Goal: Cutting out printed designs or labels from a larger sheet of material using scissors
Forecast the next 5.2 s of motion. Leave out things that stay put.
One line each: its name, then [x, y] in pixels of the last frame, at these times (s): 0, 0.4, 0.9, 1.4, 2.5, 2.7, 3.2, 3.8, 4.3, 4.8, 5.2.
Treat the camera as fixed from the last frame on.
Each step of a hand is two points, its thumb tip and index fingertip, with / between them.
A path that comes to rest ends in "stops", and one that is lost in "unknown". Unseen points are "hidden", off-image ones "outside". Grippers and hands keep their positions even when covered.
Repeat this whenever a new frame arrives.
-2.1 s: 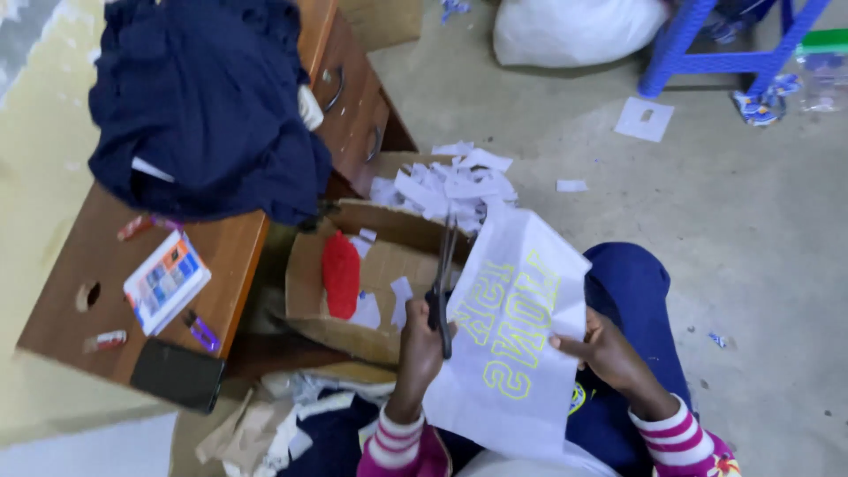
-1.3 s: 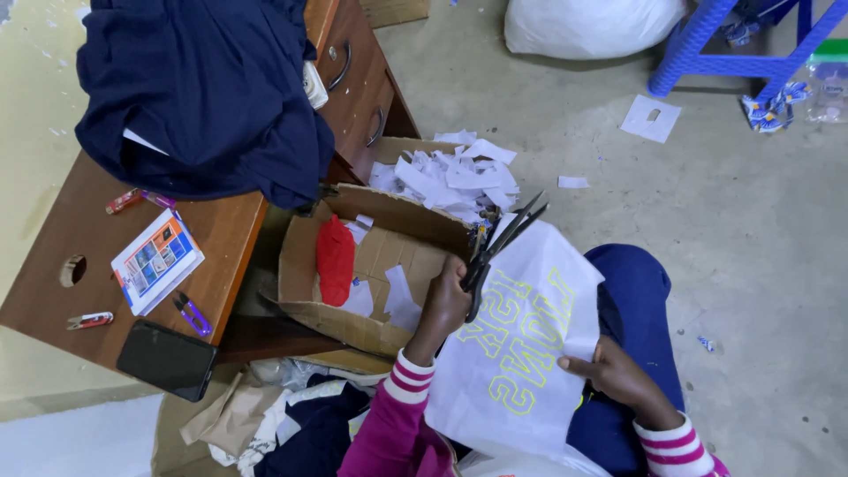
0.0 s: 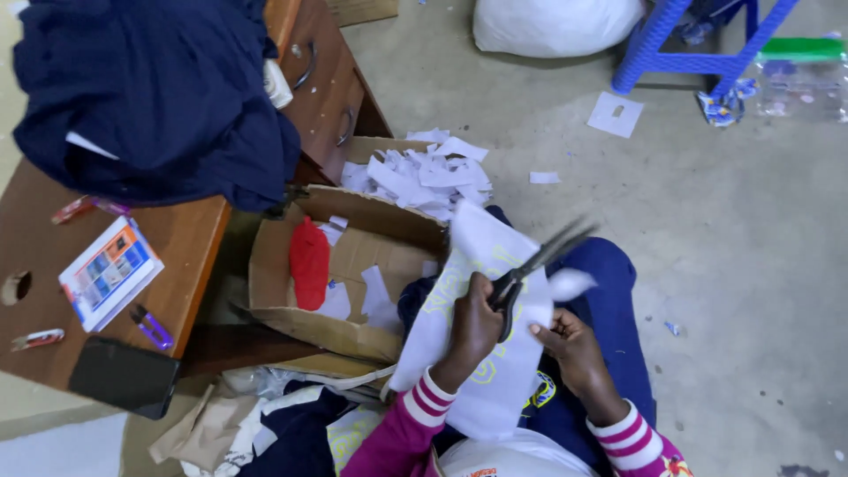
black-handled scissors: [521, 273] [526, 281] [537, 281] [528, 269] [383, 137] [373, 134] [429, 215] [397, 258] [432, 261] [437, 252] [430, 248]
navy garment with embroidered white backing sheet: [484, 325] [481, 320] [481, 299] [489, 295] [492, 294] [492, 287] [474, 302] [476, 308] [479, 297] stops
long white backing strip: hidden [546, 326] [564, 351] [644, 326] [422, 115] [422, 94] [422, 94] [422, 94] [422, 94] hidden hidden
left hand: [498, 307]/[487, 297] [504, 312]/[494, 295] [508, 311]/[501, 297] [535, 313]/[505, 296] [407, 151]/[393, 156] [399, 149]/[382, 152] [424, 239]/[413, 237] [374, 292]/[371, 273] [399, 282]/[405, 270] [409, 279]/[405, 255] [404, 277]/[398, 246]
right hand: [530, 328]/[532, 319] [519, 322]/[523, 323] [594, 337]/[590, 324] [635, 328]/[633, 317] [545, 264]/[552, 246] [537, 263]/[538, 247] [490, 257]/[489, 254] [485, 255]/[480, 258] [502, 229]/[501, 237] [516, 225]/[512, 223] [514, 222]/[509, 223]

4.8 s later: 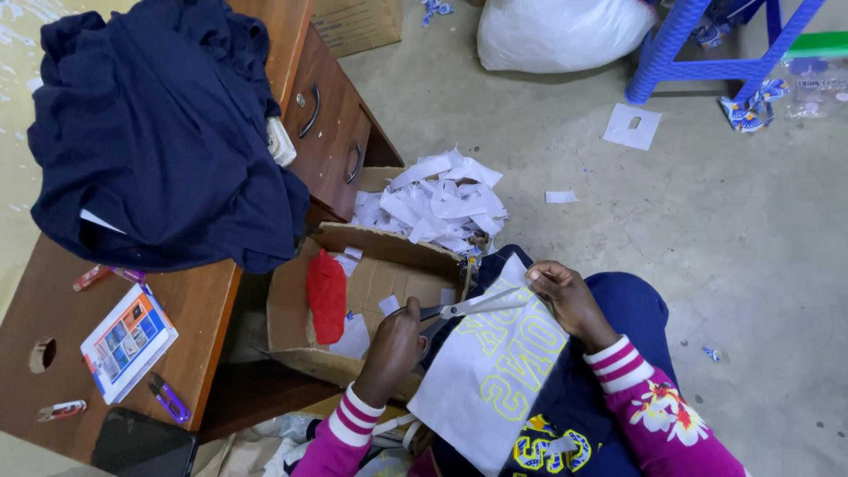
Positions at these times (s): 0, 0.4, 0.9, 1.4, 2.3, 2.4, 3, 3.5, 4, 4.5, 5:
black-handled scissors: [448, 311] [440, 309] [459, 307] [458, 314] [411, 330] [399, 355] [473, 441] outside [471, 464] [470, 463] [459, 452]
navy garment with embroidered white backing sheet: [497, 360] [494, 360] [495, 361] [493, 366] [494, 367] [492, 370] [525, 322] [532, 350] [521, 346] [525, 347] [527, 341]
left hand: [420, 342]/[415, 316] [415, 341]/[407, 309] [427, 334]/[426, 313] [417, 328]/[419, 323] [411, 368]/[402, 362] [411, 396]/[411, 377] outside/[453, 475] outside outside outside outside
right hand: [530, 277]/[526, 275] [527, 278]/[522, 278] [527, 282]/[521, 282] [523, 291]/[517, 293] [534, 378]/[524, 345] [518, 444]/[502, 394] [567, 420]/[565, 381] [539, 425]/[541, 395] [521, 434]/[525, 399] [507, 451]/[515, 410] [495, 458]/[493, 419]

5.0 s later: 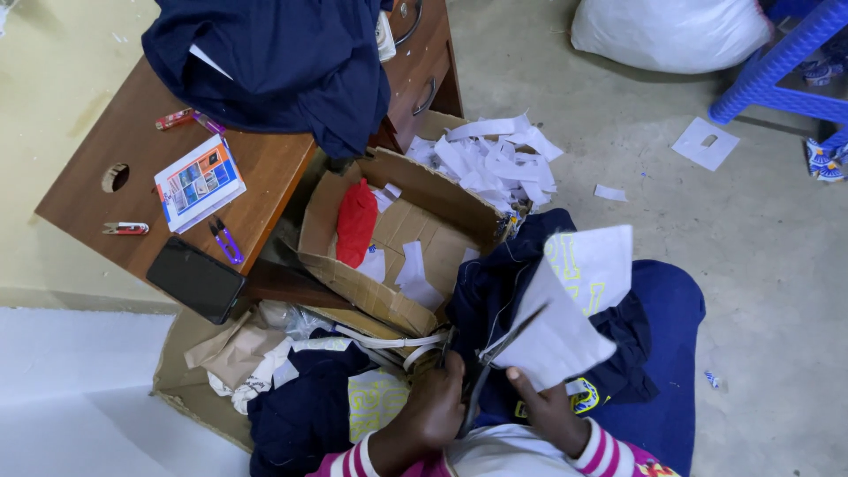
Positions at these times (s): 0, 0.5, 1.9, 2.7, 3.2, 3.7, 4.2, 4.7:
black-handled scissors: [482, 359] [488, 355] [477, 291] [532, 272] [465, 227] [522, 279] [511, 242] [507, 216]
navy garment with embroidered white backing sheet: [572, 282] [583, 283] [551, 265] [583, 294] [586, 338] [574, 267] [587, 335] [600, 342]
white backing offcut: [559, 342] [551, 352] [561, 357] [569, 393] [685, 376] [622, 335] [700, 397] [689, 412]
left hand: [466, 406]/[459, 380] [459, 395]/[456, 355] [471, 336]/[455, 321] [544, 308]/[524, 289] [491, 265]/[483, 258] [524, 310]/[510, 298] [522, 271]/[532, 275] [531, 271]/[522, 250]
right hand: [513, 375]/[518, 344] [555, 346]/[548, 330] [582, 359]/[570, 354] [551, 329]/[547, 320] [651, 357]/[645, 331] [607, 302]/[627, 278] [603, 404]/[601, 400] [614, 413]/[563, 362]

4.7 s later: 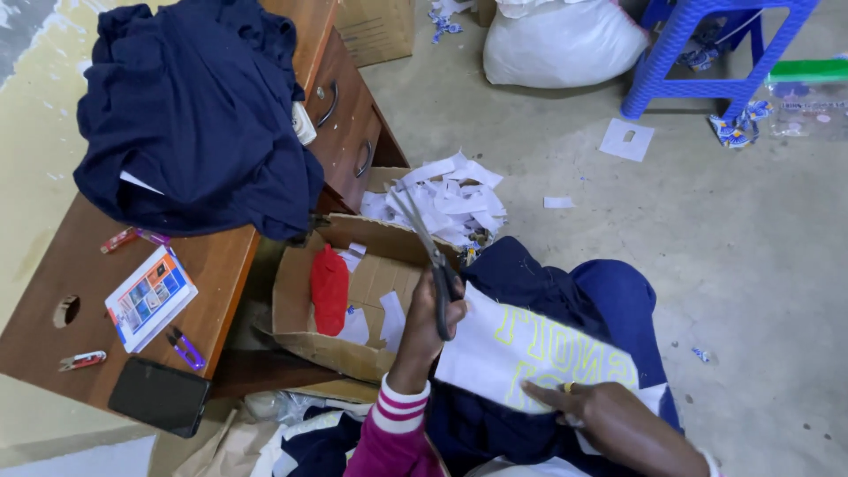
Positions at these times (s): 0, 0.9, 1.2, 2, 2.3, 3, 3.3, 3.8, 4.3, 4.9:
black-handled scissors: [436, 258] [423, 286] [459, 276] [485, 378] [458, 442] [473, 401] [475, 398] [487, 389] [487, 384] [479, 383]
navy garment with embroidered white backing sheet: [543, 355] [558, 345] [562, 354] [558, 332] [551, 359] [548, 361] [547, 360] [552, 369] stops
white backing offcut: [643, 400] [625, 403] [637, 418] [566, 445] hidden hidden hidden hidden hidden hidden
wide white backing offcut: hidden hidden hidden hidden hidden [505, 425] [504, 417] [521, 413] [520, 413] [511, 408]
left hand: [470, 303]/[458, 285] [469, 316]/[463, 299] [489, 311]/[494, 301] [483, 433]/[472, 411] outside/[438, 469] [440, 462]/[441, 430] [440, 457]/[441, 429] [468, 433]/[458, 412] [469, 425]/[457, 403] [456, 427]/[450, 400]
right hand: [582, 419]/[523, 381] [534, 395]/[535, 373] [556, 402]/[544, 376] [547, 355]/[564, 388] [521, 343]/[547, 384] [513, 376]/[528, 405] [508, 384]/[521, 400] [508, 407]/[501, 393] [508, 408]/[501, 388] [490, 425]/[488, 380]

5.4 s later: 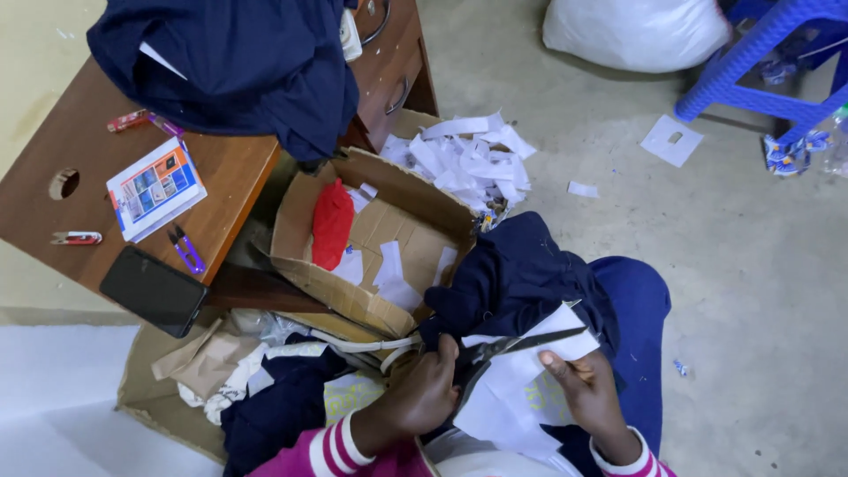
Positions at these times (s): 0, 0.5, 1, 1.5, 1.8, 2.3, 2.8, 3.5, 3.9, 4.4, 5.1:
black-handled scissors: [488, 351] [491, 345] [488, 334] [501, 288] [403, 218] [209, 343] [345, 268] [407, 279] [484, 280] [478, 281] [521, 323]
navy garment with embroidered white backing sheet: [556, 364] [553, 360] [548, 325] [545, 325] [484, 307] [256, 395] [292, 356] stops
navy garment with embroidered white backing sheet: hidden hidden hidden hidden [520, 324] [520, 324] [520, 324] [520, 324] [540, 336] [584, 360] [613, 341]
white backing offcut: hidden hidden hidden [533, 403] [507, 412] [492, 399] [550, 350] [507, 147] hidden hidden hidden
wide white backing offcut: [514, 395] [502, 398] [506, 397] [492, 407] [480, 411] [472, 400] [519, 296] [464, 180] stops
left hand: [453, 387]/[453, 358] [455, 378]/[458, 353] [457, 367]/[457, 349] [505, 315]/[484, 293] [421, 261]/[399, 237] [190, 404]/[181, 386] [345, 302]/[328, 291] [414, 303]/[415, 292] [493, 323]/[490, 306] [478, 324]/[463, 310] [531, 394]/[537, 360]
right hand: [544, 354]/[540, 362] [529, 367]/[536, 356] [519, 368]/[515, 344] [536, 408]/[526, 374] [516, 426]/[513, 405] [513, 417]/[502, 376] [519, 307]/[540, 317] [507, 197]/[498, 187] [567, 324]/[591, 320] [752, 370]/[737, 351] [556, 372]/[560, 346]

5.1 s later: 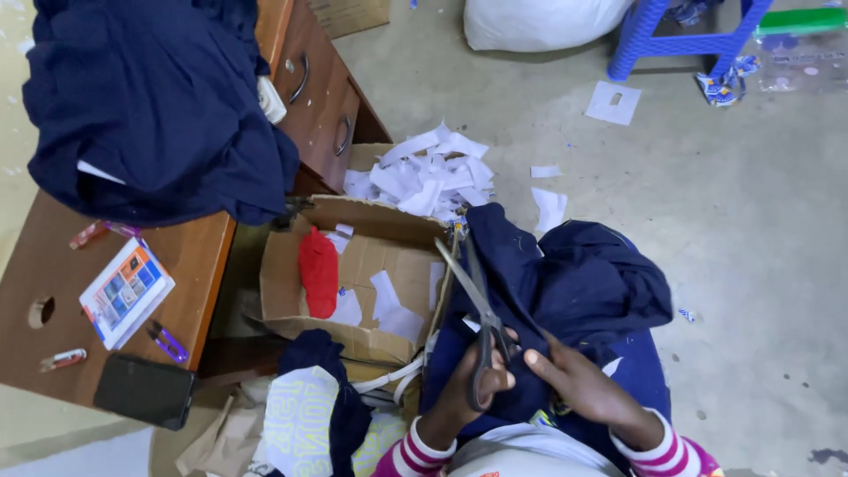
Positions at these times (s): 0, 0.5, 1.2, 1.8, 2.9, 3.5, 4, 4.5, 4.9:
black-handled scissors: [488, 318] [490, 325] [486, 268] [487, 322] [488, 286] [407, 305] [381, 313] [495, 360] [424, 307]
navy garment with embroidered white backing sheet: [556, 311] [564, 306] [567, 338] [601, 281] [550, 316] [557, 286] [539, 284] [555, 327] [554, 318]
left hand: [513, 382]/[512, 348] [524, 377]/[518, 342] [519, 316]/[515, 281] [527, 372]/[524, 331] [511, 315]/[497, 293] [457, 341]/[450, 315] [423, 334]/[415, 308] [508, 404]/[500, 389] [452, 344]/[440, 315]
right hand: [529, 355]/[533, 329] [608, 299]/[592, 284] [547, 369]/[512, 326] [654, 250]/[643, 225] [547, 353]/[538, 337] [598, 286]/[615, 273] [582, 332]/[563, 310] [619, 289]/[601, 276] [591, 320]/[582, 305]

